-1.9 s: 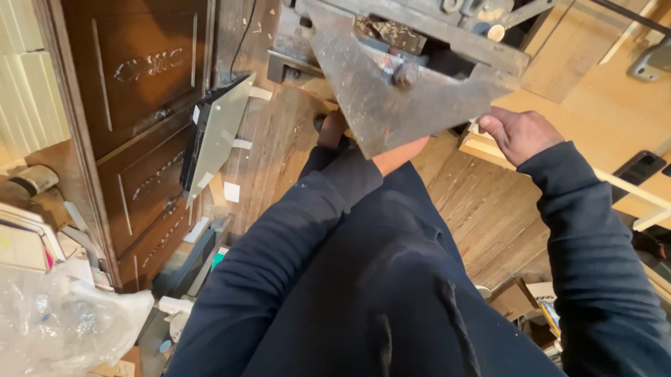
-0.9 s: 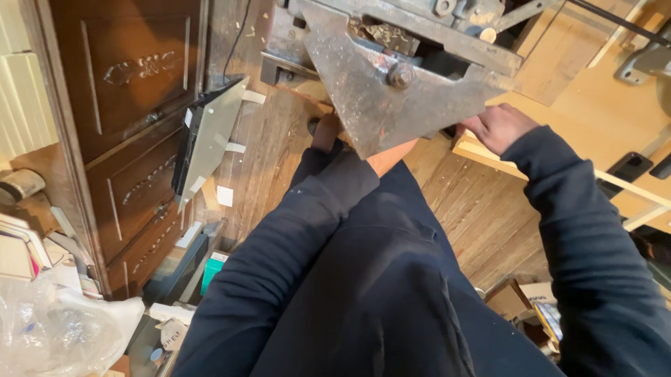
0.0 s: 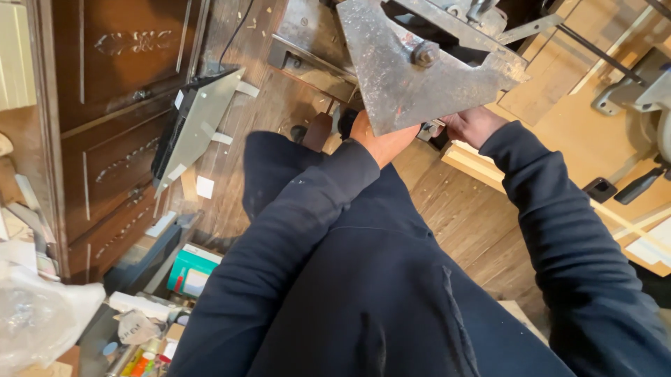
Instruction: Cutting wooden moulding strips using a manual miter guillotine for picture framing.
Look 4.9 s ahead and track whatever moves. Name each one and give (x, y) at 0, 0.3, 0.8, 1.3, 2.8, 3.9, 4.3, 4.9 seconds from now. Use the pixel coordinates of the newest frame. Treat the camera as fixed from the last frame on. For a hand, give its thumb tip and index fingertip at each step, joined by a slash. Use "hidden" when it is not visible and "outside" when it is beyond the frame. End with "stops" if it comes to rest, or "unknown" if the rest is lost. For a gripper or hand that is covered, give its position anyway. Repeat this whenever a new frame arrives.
long wooden moulding strip: (598, 207) (612, 211) (614, 217) (612, 213) (619, 216) (436, 108) stops
left hand: (384, 92)/(393, 78) (407, 107)/(408, 100) (415, 100)/(417, 92) (409, 108)/(414, 99) (408, 110)/(408, 109) (408, 108)/(407, 106) stops
right hand: (439, 112)/(433, 121) (441, 108)/(441, 125) (443, 106)/(444, 126) stops

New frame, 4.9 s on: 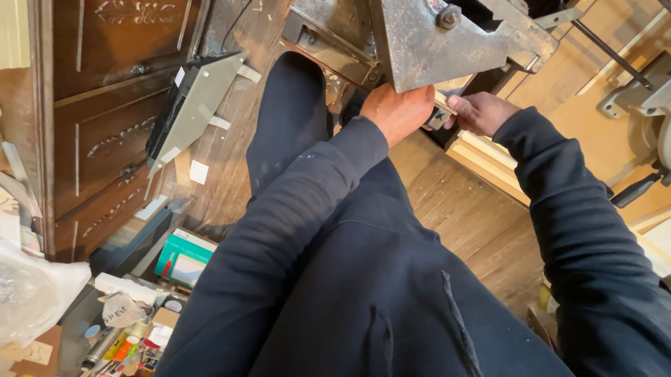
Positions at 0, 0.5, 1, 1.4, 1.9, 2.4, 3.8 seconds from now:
long wooden moulding strip: (443, 105) (442, 99) (609, 221) (555, 228) (478, 246) (380, 243) (408, 114)
left hand: (416, 100)/(417, 95) (418, 100)/(419, 95) (421, 97)/(420, 89) (386, 125)/(385, 117) (252, 118)/(259, 102) (192, 88)/(183, 77) (266, 37)/(262, 23)
right hand: (449, 97)/(451, 128) (449, 97)/(451, 125) (451, 96)/(452, 125) (439, 141)/(441, 158) (401, 158)/(398, 187) (302, 147)/(313, 173) (413, 87)/(418, 123)

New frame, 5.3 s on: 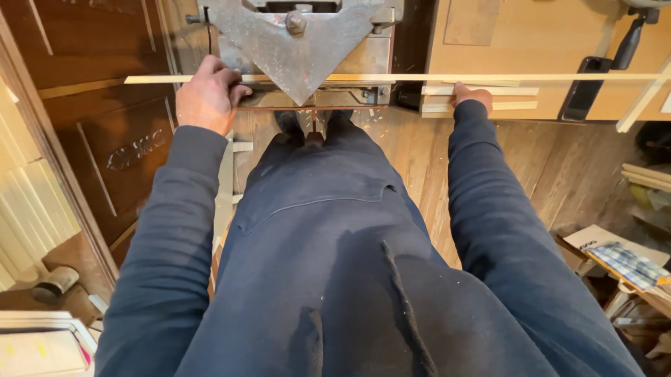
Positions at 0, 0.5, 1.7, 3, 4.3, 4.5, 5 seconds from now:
long wooden moulding strip: (414, 78) (400, 73) (369, 78) (398, 75) (306, 80) (295, 82) (290, 80)
short wooden moulding piece: (480, 91) (488, 82) (301, 133) hidden hidden hidden hidden
left hand: (247, 87)/(237, 78) (243, 86)/(232, 78) (256, 97)/(240, 68) (239, 82)/(241, 73) (244, 88)/(245, 89) (243, 85)/(245, 86) (238, 87)/(240, 87)
right hand: (455, 82)/(456, 99) (482, 78)/(477, 83) (358, 136)/(350, 132) (355, 79)/(361, 68) (298, 101)/(283, 75) (290, 108)/(268, 76) (273, 103)/(252, 73)

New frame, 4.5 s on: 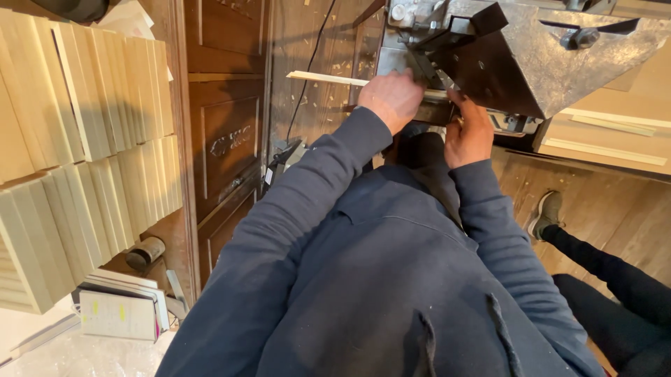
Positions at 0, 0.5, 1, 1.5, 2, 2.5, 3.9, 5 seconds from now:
long wooden moulding strip: (472, 101) (471, 98) (461, 104) (461, 109) (464, 110) (466, 110) (485, 104) (491, 95)
left hand: (410, 96)/(408, 97) (407, 96)/(406, 97) (316, 86)/(319, 84) (300, 87)/(299, 74) (296, 85)/(296, 76) (293, 81)/(294, 73) (285, 77)/(285, 67) (396, 99)/(404, 86)
right hand: (459, 124)/(452, 91) (444, 116)/(437, 86) (434, 113)/(427, 94) (433, 115)/(426, 97) (433, 115)/(424, 98) (432, 115)/(423, 97) (448, 110)/(439, 90) (455, 108)/(447, 83)

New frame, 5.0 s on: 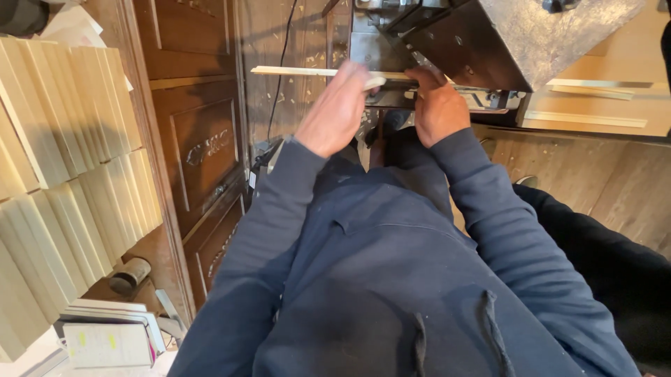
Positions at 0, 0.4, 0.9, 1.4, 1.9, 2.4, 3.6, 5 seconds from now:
long wooden moulding strip: (456, 82) (459, 72) (452, 69) (449, 67) (455, 68) (458, 66) (437, 67) (417, 90)
short wooden moulding piece: (375, 82) (396, 53) (404, 57) (412, 61) (415, 61) (417, 58) (422, 60) hidden
left hand: (357, 95)/(364, 80) (379, 46)/(374, 40) (386, 59)/(380, 52) (383, 63)/(384, 60) (385, 66)/(379, 63) (387, 63)/(383, 59) (383, 61)/(388, 57) (256, 80)/(250, 69)
right hand: (421, 98)/(410, 73) (421, 95)/(411, 67) (420, 91)/(409, 61) (445, 121)/(434, 100) (453, 115)/(442, 98) (448, 120)/(434, 102) (392, 97)/(401, 56) (384, 108)/(392, 75)

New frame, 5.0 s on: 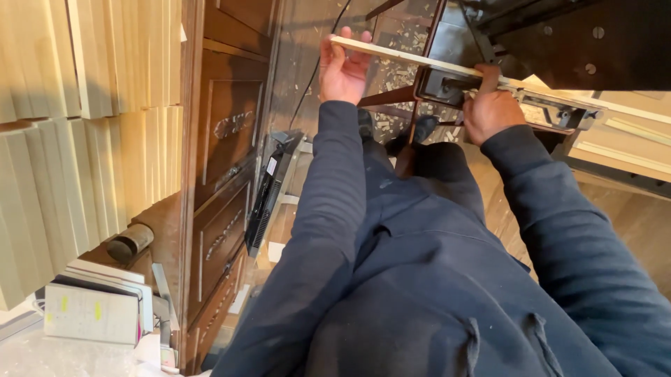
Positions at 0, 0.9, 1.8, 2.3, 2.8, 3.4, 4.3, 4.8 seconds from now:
long wooden moulding strip: (514, 85) (525, 82) (554, 67) (584, 58) (593, 64) (613, 72) (611, 74) (609, 75)
short wooden moulding piece: hidden (553, 69) (553, 69) (545, 43) (526, 45) (523, 48) (517, 50) (515, 50)
left hand: (336, 51)/(332, 38) (331, 44)/(331, 36) (463, 7)/(466, 4) (495, 42)/(498, 31) (490, 47)/(492, 35) (485, 50)/(487, 41) stops
right hand: (468, 100)/(485, 66) (468, 96)/(490, 62) (483, 84)/(504, 46) (488, 87)/(509, 43) (527, 104)/(527, 95) (631, 88)/(606, 94) (633, 75)/(608, 94) (633, 75)/(607, 89)

